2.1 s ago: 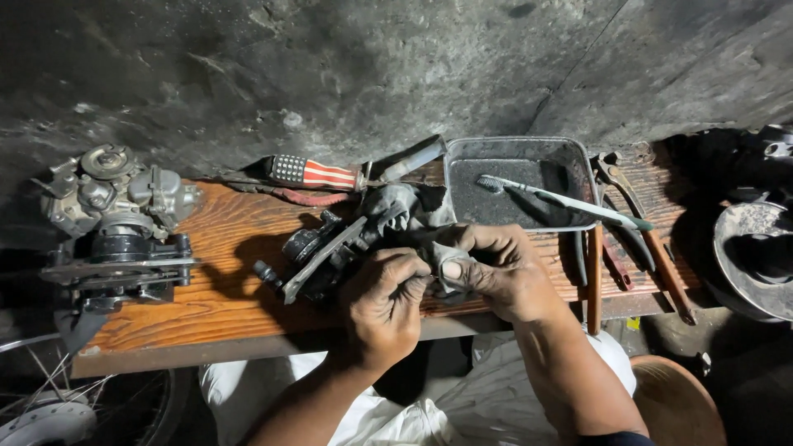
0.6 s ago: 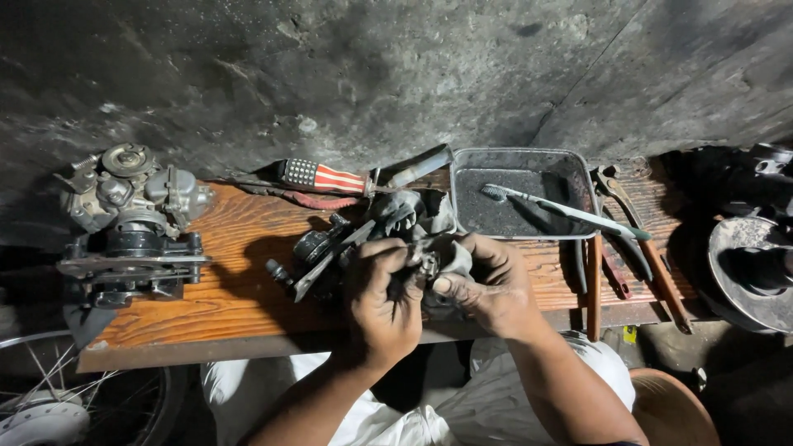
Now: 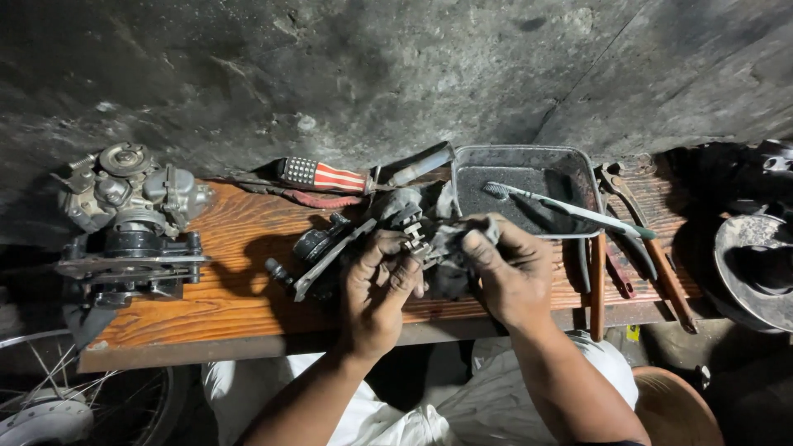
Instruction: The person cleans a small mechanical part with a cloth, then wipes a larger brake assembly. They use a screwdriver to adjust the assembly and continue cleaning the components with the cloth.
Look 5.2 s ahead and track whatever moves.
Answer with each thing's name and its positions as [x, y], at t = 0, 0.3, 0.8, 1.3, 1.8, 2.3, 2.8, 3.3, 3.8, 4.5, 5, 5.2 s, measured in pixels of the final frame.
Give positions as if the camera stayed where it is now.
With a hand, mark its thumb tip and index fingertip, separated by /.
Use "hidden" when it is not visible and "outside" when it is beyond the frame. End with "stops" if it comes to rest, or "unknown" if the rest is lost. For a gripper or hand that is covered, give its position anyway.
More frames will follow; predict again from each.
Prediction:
small silver metal spring clip: [414, 238] [423, 241] [435, 252] [439, 254] [437, 246] [428, 250] [409, 253] [409, 256] [414, 258] [420, 260] [372, 268] [372, 268]
dirty grey cloth: [444, 238] [437, 241] [427, 228] [431, 225] [445, 229] [426, 229] [419, 216] [415, 216] [411, 210] [410, 221] stops
left hand: [416, 257]/[421, 257] [425, 264]/[426, 258] [435, 264]/[436, 264] [448, 274]/[444, 276] [432, 269]/[434, 267] [427, 266]/[423, 259] [411, 272]/[413, 266] [415, 277]/[413, 268] [427, 287]/[420, 275] [435, 287]/[430, 276] [309, 298]/[279, 263] [345, 317]/[285, 230]
right hand: [467, 229]/[468, 246] [498, 256]/[431, 225] [451, 248]/[446, 263] [446, 252]/[446, 236] [504, 210]/[493, 207] [438, 263]/[440, 252] [441, 223]/[455, 225] [447, 223]/[440, 179] [434, 280]/[407, 220] [457, 313]/[456, 276] [447, 282]/[432, 266] [429, 277]/[411, 266]

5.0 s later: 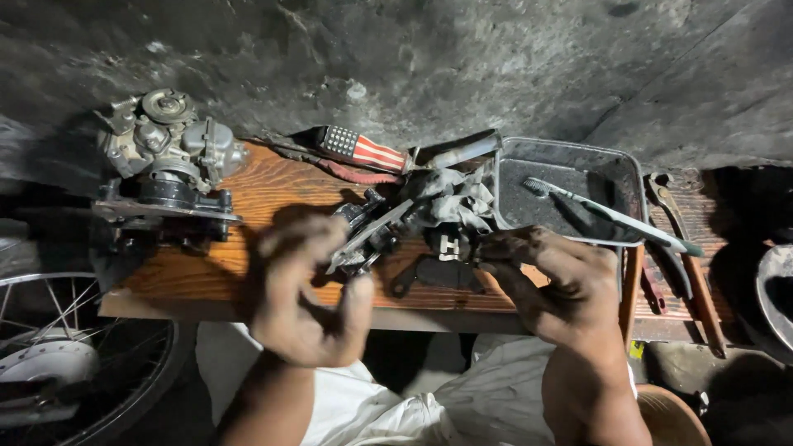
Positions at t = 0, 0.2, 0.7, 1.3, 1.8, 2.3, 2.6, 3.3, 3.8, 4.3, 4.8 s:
left hand: [360, 273]/[338, 233] [384, 297]/[333, 201] [337, 292]/[310, 192] [333, 273]/[319, 249] [329, 271]/[310, 254] [325, 270]/[318, 255] [322, 269]/[319, 255] [342, 269]/[318, 254] stops
right hand: [494, 274]/[484, 256] [475, 267]/[460, 254] [442, 283]/[424, 255] [378, 268]/[367, 256] [377, 271]/[363, 251] [360, 270]/[356, 259] [360, 271]/[349, 262] [388, 290]/[384, 246] [376, 283]/[378, 248] [373, 285]/[376, 248] [376, 290]/[376, 249]

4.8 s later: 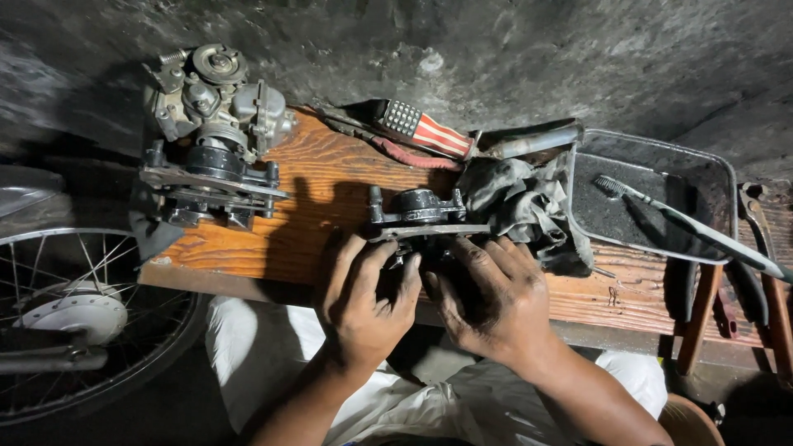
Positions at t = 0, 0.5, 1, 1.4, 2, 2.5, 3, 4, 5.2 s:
grey-handled screwdriver: [525, 145] [525, 145] [525, 145] [525, 145] [525, 145] [525, 145] [525, 145] [525, 145] [564, 146]
left hand: [414, 258]/[389, 244] [406, 251]/[405, 242] [408, 264]/[395, 235] [404, 276]/[402, 235] [408, 269]/[407, 240] [400, 272]/[407, 241] [408, 275]/[409, 245] [394, 279]/[408, 240] [413, 262]/[407, 237]
right hand: [445, 286]/[453, 242] [442, 280]/[450, 246] [448, 288]/[459, 242] [443, 287]/[438, 249] [426, 285]/[430, 243] [422, 286]/[427, 241] [423, 284]/[425, 237] [439, 304]/[439, 260] [569, 169]/[577, 126]

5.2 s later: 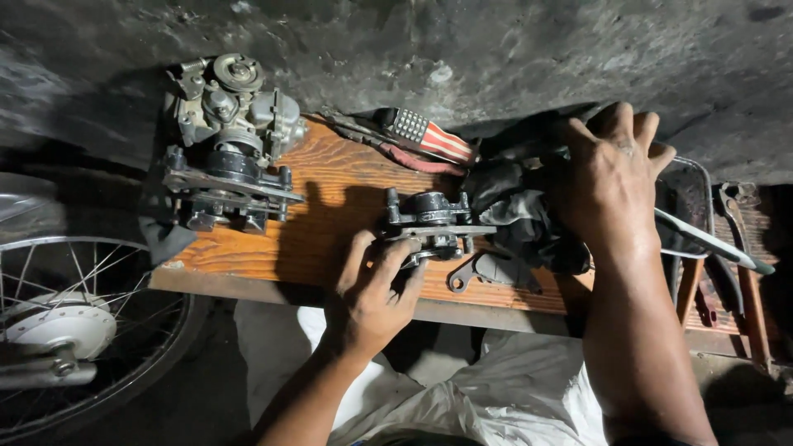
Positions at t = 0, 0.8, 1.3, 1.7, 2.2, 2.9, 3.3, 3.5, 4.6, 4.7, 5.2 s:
grey-handled screwdriver: [553, 154] [608, 171] [529, 211] [506, 207] [497, 205] [489, 197] [495, 199] [491, 198] [491, 198] [489, 197] [496, 209]
left hand: [421, 263]/[416, 239] [437, 270]/[385, 213] [448, 282]/[396, 211] [447, 282]/[398, 208] [442, 284]/[402, 210] [446, 284]/[402, 216] [445, 284]/[401, 226] [444, 282]/[401, 220] [440, 274]/[388, 214] [440, 273]/[390, 215] [438, 267]/[389, 210]
right hand: [557, 175]/[563, 135] [679, 149]/[696, 109] [572, 230]/[587, 198] [534, 214]/[541, 201] [519, 219]/[529, 198] [537, 197]/[512, 201] [525, 182]/[514, 190] [526, 190]/[510, 190] [517, 194]/[511, 192] [518, 199]/[513, 194] [527, 208]/[514, 199]

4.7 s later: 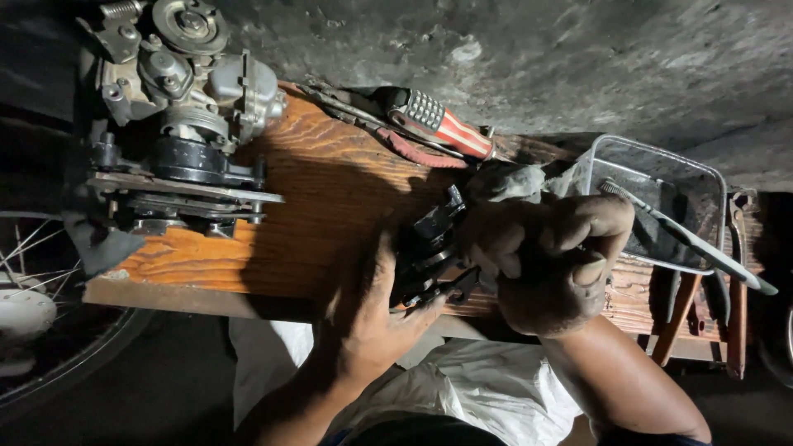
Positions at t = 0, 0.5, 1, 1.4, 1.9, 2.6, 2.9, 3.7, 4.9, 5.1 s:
grey-handled screwdriver: [543, 248] [547, 262] [555, 268] [606, 291] [654, 271] [601, 278] [600, 286] [605, 288] [578, 296] [589, 298]
left hand: [442, 292]/[390, 225] [441, 286]/[389, 221] [440, 290]/[390, 221] [442, 292]/[381, 228] [445, 290]/[390, 225] [425, 288]/[410, 276] [424, 291]/[409, 282] [426, 290]/[417, 277] [432, 288]/[424, 280] [431, 296]/[419, 280]
right hand: [593, 269]/[572, 242] [604, 281]/[569, 245] [607, 301]/[565, 243] [672, 333]/[623, 272] outside/[742, 280] [670, 258]/[638, 280] [679, 298]/[630, 300] [699, 304]/[648, 293] [631, 278]/[601, 319] [631, 292]/[584, 294]

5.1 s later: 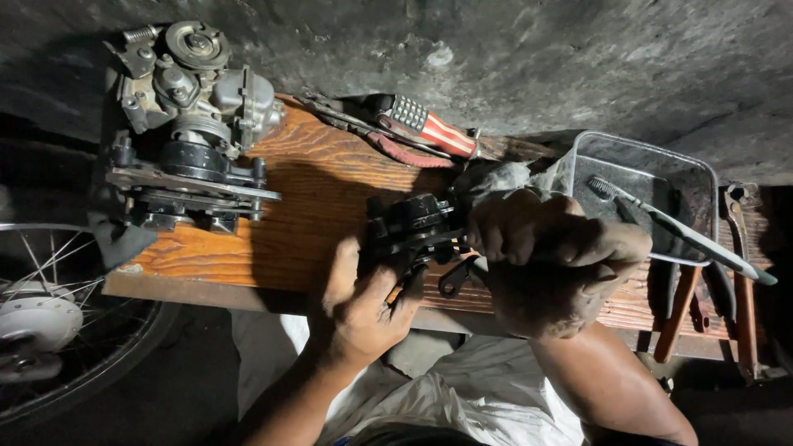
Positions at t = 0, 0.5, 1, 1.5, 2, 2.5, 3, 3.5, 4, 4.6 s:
black brake caliper with metal bracket: [415, 232] [417, 232] [412, 248] [415, 243] [422, 245] [425, 254] [424, 256] [422, 247] [421, 257] [423, 251]
grey-handled screwdriver: [541, 256] [529, 285] [543, 243] [602, 133] [587, 150] [560, 160] stops
dark grey brake pad: hidden hidden hidden hidden hidden hidden hidden [556, 292] [545, 297] [414, 308]
left hand: [416, 278]/[404, 262] [419, 277]/[409, 258] [413, 286]/[403, 283] [413, 285]/[404, 261] [419, 288]/[405, 265] [426, 297]/[410, 286] [426, 295]/[398, 289] [417, 290]/[383, 280] [424, 297]/[386, 283] [410, 350]/[390, 320]
right hand: [570, 243]/[536, 252] [548, 269]/[530, 289] [547, 278]/[557, 251] [583, 141]/[621, 120] [599, 165]/[612, 128] [546, 307]/[542, 283] [535, 307]/[554, 289] [600, 308]/[584, 282] [554, 318]/[549, 294] [424, 353]/[434, 328]

